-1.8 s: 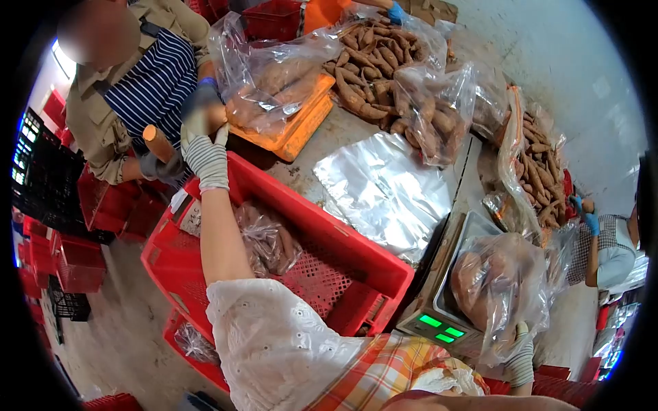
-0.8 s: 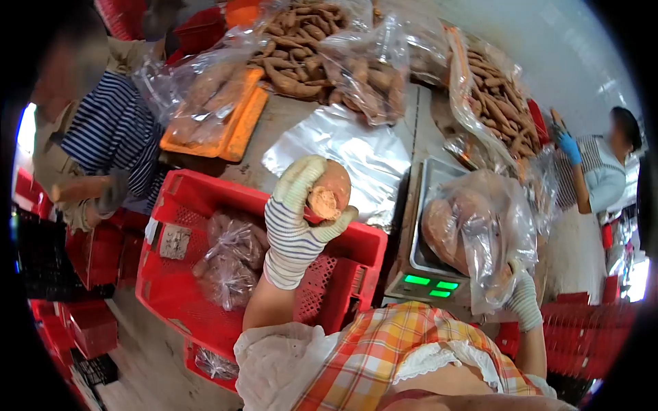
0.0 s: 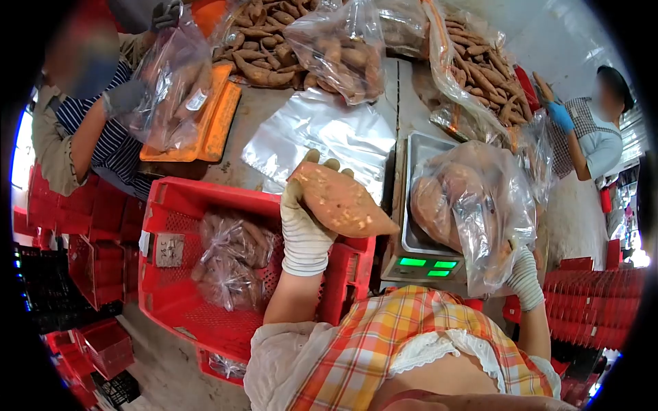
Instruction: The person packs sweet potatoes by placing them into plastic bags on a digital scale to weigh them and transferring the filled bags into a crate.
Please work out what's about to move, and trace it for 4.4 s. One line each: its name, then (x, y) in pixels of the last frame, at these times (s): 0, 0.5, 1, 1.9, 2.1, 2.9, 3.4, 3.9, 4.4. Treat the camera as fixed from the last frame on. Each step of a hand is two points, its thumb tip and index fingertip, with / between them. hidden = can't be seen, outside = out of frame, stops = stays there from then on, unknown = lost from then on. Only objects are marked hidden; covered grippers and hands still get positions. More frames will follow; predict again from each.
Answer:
plump sweet potato with a broken end: (342, 201) (337, 213) (370, 218) (577, 304) (557, 298) hidden hidden hidden hidden
pointed sweet potato with a trimmed tip: hidden (509, 235) (509, 238) (532, 247) (532, 247) (532, 247) (514, 239) (505, 236) (508, 226)
left hand: (290, 181)/(316, 155) (290, 183)/(331, 164) (394, 239)/(369, 186) (599, 300)/(595, 240) (561, 314)/(579, 275) (505, 232)/(519, 223) (389, 213)/(382, 177) (204, 188)/(184, 172) (309, 270)/(305, 262)
right hand: (496, 261)/(499, 246) (494, 257)/(507, 230) (511, 247)/(510, 229) (569, 328)/(572, 277) (557, 327)/(556, 291) (544, 273)/(541, 269) (510, 250)/(518, 224) (502, 245)/(511, 219) (502, 235)/(508, 211)

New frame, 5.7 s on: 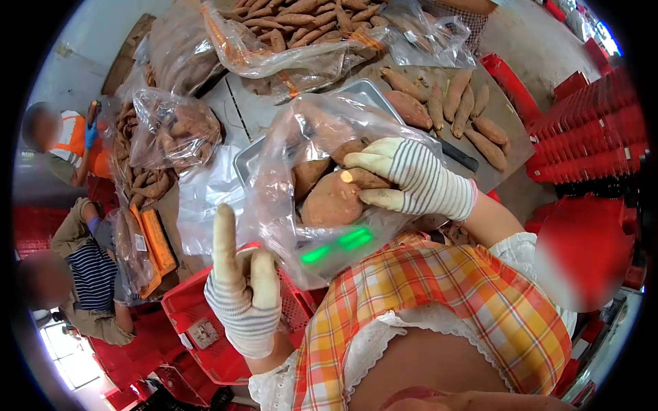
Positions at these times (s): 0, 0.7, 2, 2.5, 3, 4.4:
clear plastic bag of sweet potatoes: (324, 180) (314, 173) (316, 170) (323, 170) (320, 158) (323, 161)
left hand: (263, 260)/(216, 212) (189, 391)/(164, 246) (192, 376)/(170, 196) (244, 341)/(220, 217) (222, 324)/(244, 208) (185, 201)/(192, 189)
right hand: (368, 196)/(353, 160) (332, 197)/(321, 168) (305, 119)/(284, 118) (316, 117)/(298, 113) (317, 118)/(298, 116) (338, 123)/(317, 91)

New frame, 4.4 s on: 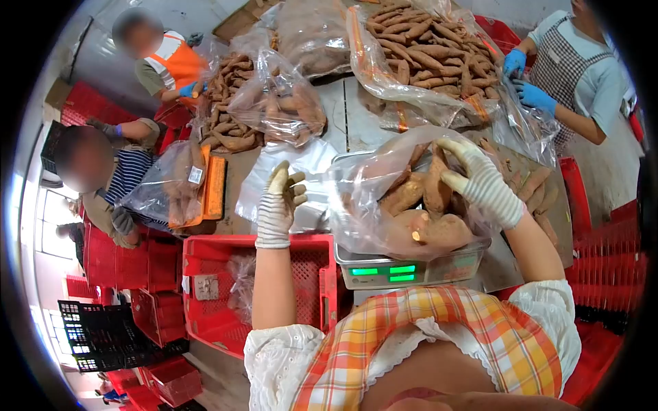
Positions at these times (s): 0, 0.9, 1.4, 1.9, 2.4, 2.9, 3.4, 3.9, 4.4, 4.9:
long sweet potato with a cut end: hidden (196, 93) (201, 108) (240, 168) (244, 209) (259, 240) (267, 227) (304, 198) (320, 184) (320, 184)
knobbly tapered sweet potato: (437, 185) (437, 185) (437, 185) (437, 185) (437, 185) (437, 185) (437, 185) (437, 185) (437, 185) (437, 172)
left hand: (282, 169)/(289, 163) (231, 137)/(212, 144) (213, 107)/(192, 108) (263, 173)/(229, 154) (237, 216)/(232, 187) (224, 234)/(251, 196) (226, 211)/(250, 188) (285, 179)/(286, 175) (308, 168)/(292, 149) (400, 226)/(398, 193)
right hand: (449, 175)/(442, 141) (441, 210)/(437, 171) (435, 200)/(439, 174) (432, 200)/(438, 174) (447, 220)/(448, 187) unknown

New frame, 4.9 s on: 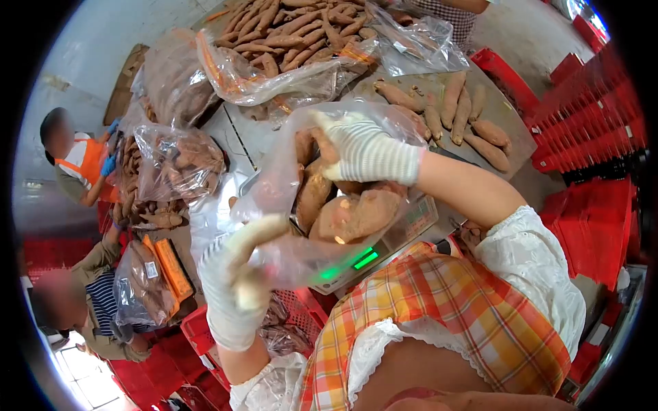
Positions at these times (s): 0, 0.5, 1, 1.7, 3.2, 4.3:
clear plastic bag of sweet potatoes: (329, 190) (308, 200) (329, 201) (295, 210) (327, 210) (328, 197)
long sweet potato with a cut end: (244, 219) (244, 219) (244, 219) (240, 220) (307, 141) (314, 173)
knobbly tapered sweet potato: (329, 152) (358, 190) (325, 198) stops
left hand: (267, 273)/(270, 223) (176, 365)/(183, 264) (275, 342)/(305, 302) (253, 334)/(267, 314) (165, 315)/(184, 218) (253, 267)/(190, 198)
right hand: (333, 164)/(322, 118) (353, 194)/(331, 183) (223, 209)/(231, 192) (226, 229)/(225, 215) (339, 159)/(312, 124) (307, 171)/(306, 170)

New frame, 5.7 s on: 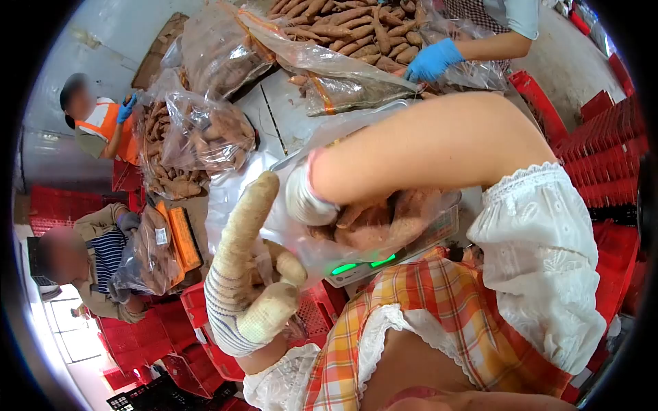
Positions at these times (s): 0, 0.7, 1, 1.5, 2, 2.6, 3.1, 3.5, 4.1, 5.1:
clear plastic bag of sweet potatoes: (360, 200) (352, 174) (359, 181) (363, 175) (369, 173) (391, 186) (406, 192) (381, 207) (345, 210) (354, 205)
long sweet potato with a cut end: hidden (357, 161) (366, 174) (361, 191) (377, 201) (463, 128) hidden hidden hidden hidden
knobbly tapered sweet potato: (366, 193) (366, 193) (366, 193) (366, 193) (366, 193) (366, 193) (366, 193) (366, 193) (365, 167) (394, 154)
left hand: (302, 301)/(253, 191) (265, 214)/(228, 159) (304, 210)/(271, 161) (315, 202)/(299, 165) (296, 188)/(307, 163) (318, 207)/(299, 154) (284, 216)/(250, 156) (258, 303)/(226, 207) (252, 320)/(219, 218) (265, 335)/(228, 218)
right hand: (326, 207)/(312, 210) (361, 168)/(351, 169) (363, 177)/(354, 189) (364, 209)/(348, 189) (372, 213)/(354, 209) (474, 108)/(441, 118) (539, 233)/(531, 232) (531, 170)/(513, 141) (369, 195)/(348, 155) (417, 110)/(393, 108)

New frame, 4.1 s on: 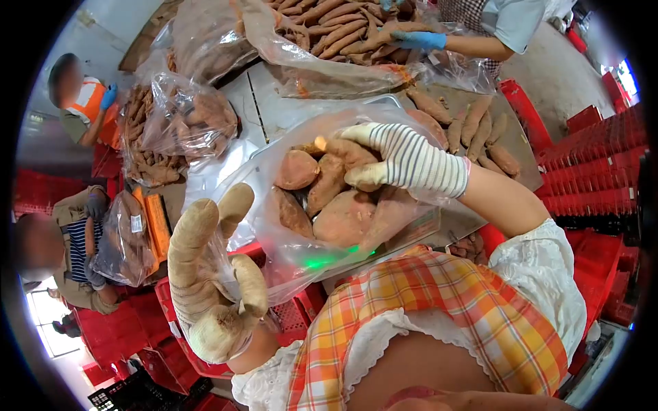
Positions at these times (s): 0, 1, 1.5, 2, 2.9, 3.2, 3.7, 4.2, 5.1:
clear plastic bag of sweet potatoes: (334, 193) (345, 188) (337, 182) (346, 177) (317, 146) (315, 153) (316, 157) (350, 145) (376, 161)
knobbly tapered sweet potato: (352, 156) (382, 145) (396, 142) (399, 143) (340, 171) stops
brown oval sweet potato: hidden hidden hidden hidden hidden (337, 150) (376, 201) (388, 143) (395, 153)
left hand: (228, 312)/(196, 197) (244, 329)/(206, 198) (253, 324)/(213, 195) (249, 316)/(212, 189) (175, 298)/(178, 161) (180, 305)/(166, 177) (170, 291)/(168, 172) (224, 275)/(208, 144) (253, 289)/(230, 148)
right hand: (355, 184)/(335, 142) (411, 101)/(385, 98) (427, 95)/(385, 86) (431, 94)/(389, 83) (319, 156)/(283, 136) (346, 154)/(325, 134) (409, 216)/(369, 191) (388, 122)/(383, 112) (410, 168)/(384, 137)

